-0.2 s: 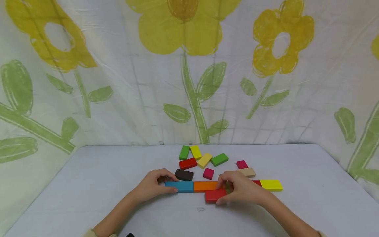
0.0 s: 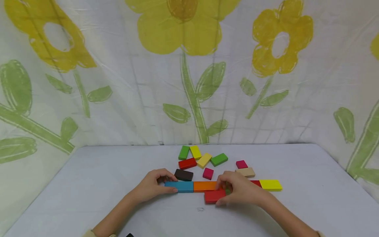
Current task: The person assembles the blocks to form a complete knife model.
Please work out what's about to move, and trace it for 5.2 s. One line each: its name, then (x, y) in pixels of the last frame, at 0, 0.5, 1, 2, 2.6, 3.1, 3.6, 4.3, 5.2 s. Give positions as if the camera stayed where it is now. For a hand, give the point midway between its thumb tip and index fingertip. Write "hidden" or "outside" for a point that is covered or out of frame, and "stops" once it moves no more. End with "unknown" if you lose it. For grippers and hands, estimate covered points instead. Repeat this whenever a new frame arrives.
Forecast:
right hand: (213, 197) (214, 198) (213, 197) (214, 196) (213, 195) (215, 190) (211, 192) (213, 185) (217, 158)

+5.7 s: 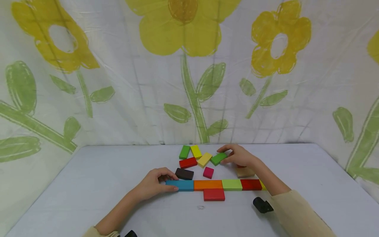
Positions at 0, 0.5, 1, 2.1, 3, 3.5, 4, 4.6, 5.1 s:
green rectangular block: (219, 159) (219, 160) (221, 159) (220, 180) (217, 198) (216, 203) stops
right hand: (216, 158) (217, 160) (218, 160) (217, 183) (214, 199) (213, 204) stops

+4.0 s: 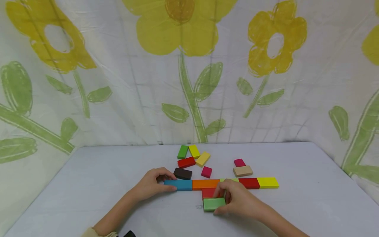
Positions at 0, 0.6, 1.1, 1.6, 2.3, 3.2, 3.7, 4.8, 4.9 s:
right hand: (212, 205) (212, 206) (211, 204) (211, 204) (211, 189) (198, 156) (195, 153) (204, 160) (204, 160)

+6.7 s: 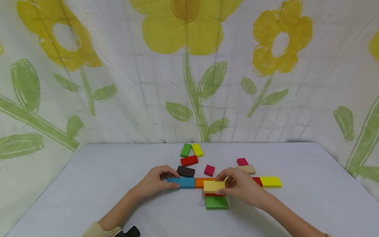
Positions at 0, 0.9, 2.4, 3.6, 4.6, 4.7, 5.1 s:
pale yellow rectangular block: (214, 187) (217, 207) (218, 215) stops
right hand: (212, 188) (216, 206) (218, 215) (218, 214) (226, 198) (227, 196) (226, 184)

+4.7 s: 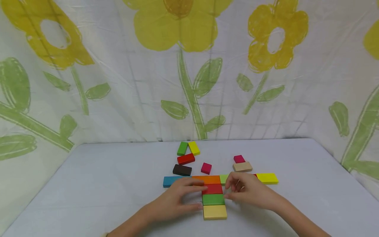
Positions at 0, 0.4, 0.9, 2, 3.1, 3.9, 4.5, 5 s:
bright yellow rectangular block: (194, 148) (194, 148) (194, 148) (194, 148) (195, 147) (200, 148) (208, 153) (216, 163)
right hand: (223, 194) (223, 182) (215, 159) (191, 146) (192, 146) (196, 147) (204, 153) (212, 164)

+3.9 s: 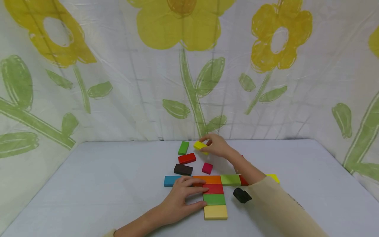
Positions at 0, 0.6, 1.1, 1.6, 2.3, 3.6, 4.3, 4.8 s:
bright yellow rectangular block: (201, 147) (209, 153) (218, 163) (227, 174) (232, 183) (233, 188) stops
right hand: (197, 147) (206, 153) (213, 164) (222, 175) (227, 185) (227, 190) stops

